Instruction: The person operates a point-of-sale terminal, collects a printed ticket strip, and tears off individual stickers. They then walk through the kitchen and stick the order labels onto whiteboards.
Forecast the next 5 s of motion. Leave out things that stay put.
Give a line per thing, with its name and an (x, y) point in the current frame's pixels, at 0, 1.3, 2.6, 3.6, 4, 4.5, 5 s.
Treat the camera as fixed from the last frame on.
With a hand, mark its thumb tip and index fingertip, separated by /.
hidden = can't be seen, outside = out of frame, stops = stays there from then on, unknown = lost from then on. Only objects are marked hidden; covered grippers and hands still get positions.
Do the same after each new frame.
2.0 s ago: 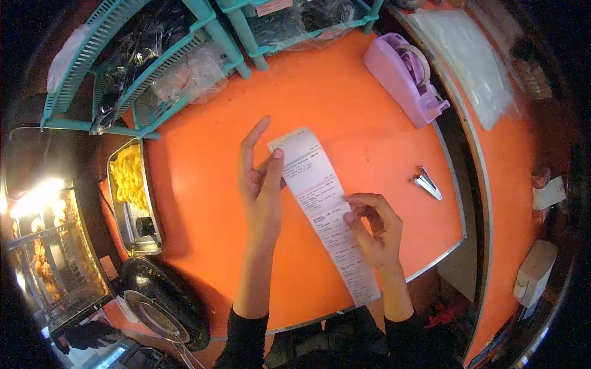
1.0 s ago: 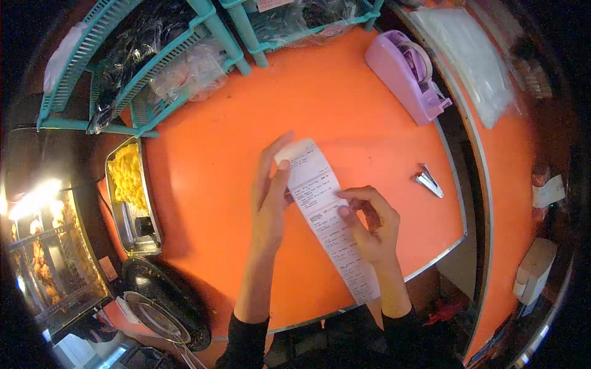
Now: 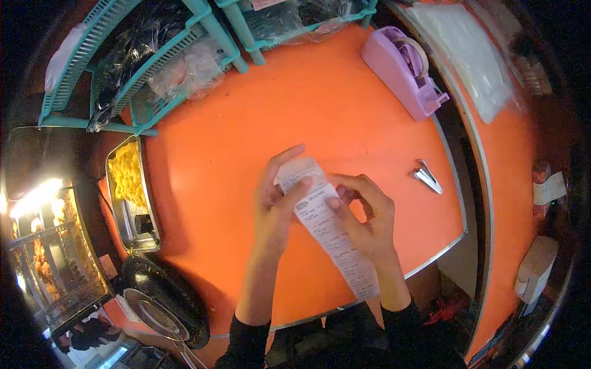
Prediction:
long white printed label strip: (328, 229) (337, 219) (329, 205) (327, 200) stops
small white printed sticker: hidden (310, 178) outside hidden hidden hidden hidden
left hand: (311, 180)/(298, 149) (329, 184)/(306, 143) (297, 165)/(289, 157) stops
right hand: (332, 201)/(332, 180) (342, 193)/(341, 177) unknown

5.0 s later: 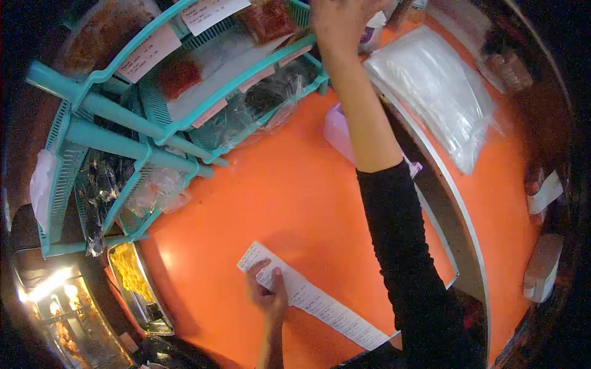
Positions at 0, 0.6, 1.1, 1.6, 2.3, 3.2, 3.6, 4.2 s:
long white printed label strip: (309, 298) (307, 303) (297, 318) (301, 331) (297, 326) (295, 322) (290, 300) (291, 291)
small white printed sticker: hidden hidden hidden hidden (276, 304) (279, 296) (258, 89) (220, 18)
left hand: (276, 270)/(267, 263) (271, 268)/(258, 259) (253, 274)/(242, 259) (284, 305)/(258, 277) (268, 292)/(252, 271) (286, 297)/(262, 274) (266, 284)/(252, 271) (272, 277)/(259, 269)
right hand: outside (294, 29)/outside (303, 309)/(306, 293) (302, 312)/(299, 301) (307, 319)/(301, 300) (306, 311)/(300, 308) (263, 111)/(282, 72) (214, 4)/outside

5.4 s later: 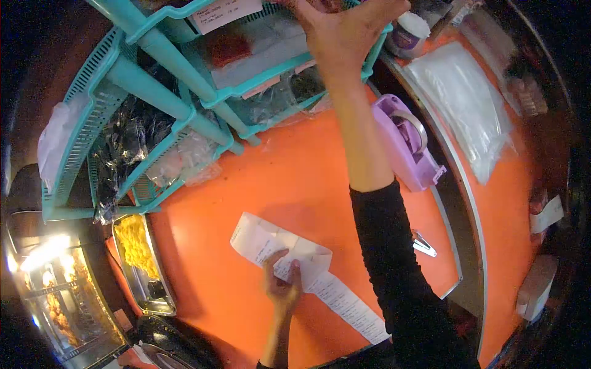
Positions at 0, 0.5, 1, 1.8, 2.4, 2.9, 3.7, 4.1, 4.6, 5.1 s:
long white printed label strip: (312, 275) (311, 277) (314, 276) (314, 297) (316, 309) (303, 288) (302, 276) stops
small white printed sticker: hidden hidden hidden (306, 291) (303, 297) (342, 217) hidden hidden hidden hidden
left hand: (296, 262)/(285, 253) (298, 262)/(286, 253) (295, 262)/(284, 252) (285, 258)/(271, 238) (321, 290)/(291, 259) (278, 267)/(263, 252) (282, 263)/(269, 257) stops
right hand: outside outside outside (332, 298)/(336, 287) (333, 296)/(330, 287) (351, 221)/(360, 199) (314, 65)/(333, 58) (309, 65)/(330, 56) (316, 65)/(357, 60) (301, 70)/(349, 51)

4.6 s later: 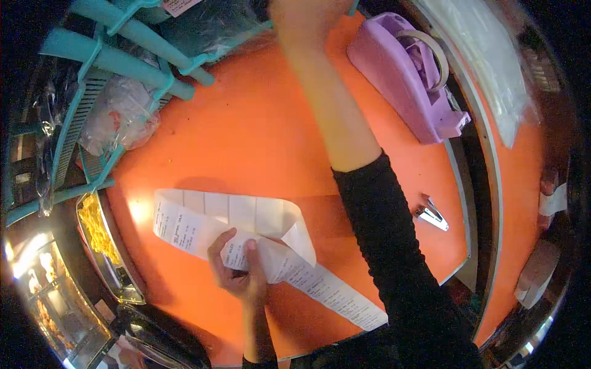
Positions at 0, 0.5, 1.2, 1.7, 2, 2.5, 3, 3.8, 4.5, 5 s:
long white printed label strip: (274, 260) (274, 262) (269, 267) (261, 317) (272, 354) outside (276, 277) (264, 247) (259, 249) (263, 258)
small white printed sticker: hidden hidden hidden (262, 307) (236, 318) (255, 343) outside hidden hidden hidden
left hand: (248, 242)/(230, 233) (250, 242)/(232, 233) (248, 244)/(227, 231) (209, 282)/(188, 253) (251, 337)/(201, 293) (281, 361)/(227, 315) (244, 263)/(231, 249) (256, 251)/(248, 243) stops

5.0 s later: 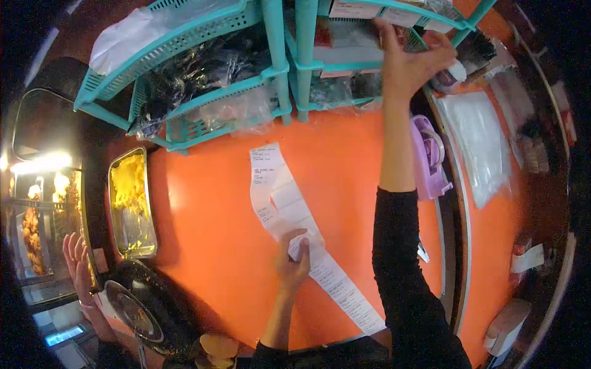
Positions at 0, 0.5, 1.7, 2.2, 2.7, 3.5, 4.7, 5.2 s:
long white printed label strip: (309, 244) (316, 249) (356, 249) (341, 260) (336, 256) (339, 258) outside outside
small white printed sticker: hidden (318, 252) (444, 248) hidden hidden outside hidden hidden
left hand: (305, 239)/(303, 232) (308, 232)/(301, 221) (346, 242)/(331, 223) (350, 254)/(340, 249) (345, 252)/(334, 248) (348, 250)/(337, 244) outside outside
right hand: (375, 23)/(434, 31) (331, 249)/(336, 230) (445, 250)/(452, 237) unknown

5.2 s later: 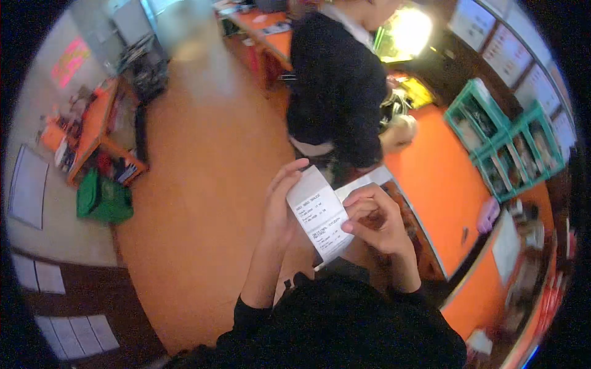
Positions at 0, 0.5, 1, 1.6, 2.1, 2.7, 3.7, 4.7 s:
long white printed label strip: (319, 212) (284, 165) (198, 94) (170, 65) (158, 54) (181, 23) outside outside
small white printed sticker: (329, 237) (279, 163) (190, 90) (196, 29) (210, 35) hidden outside outside
left hand: (296, 173)/(302, 161) (268, 152)/(256, 145) (193, 85)/(190, 83) (150, 64)/(148, 65) (158, 50)/(156, 52) (172, 23)/(173, 24) outside outside
right hand: (343, 226)/(346, 203) (284, 155)/(277, 147) (198, 87)/(196, 84) (201, 27)/(201, 27) (211, 33)/(212, 35) (206, 4)/(209, 3) outside outside

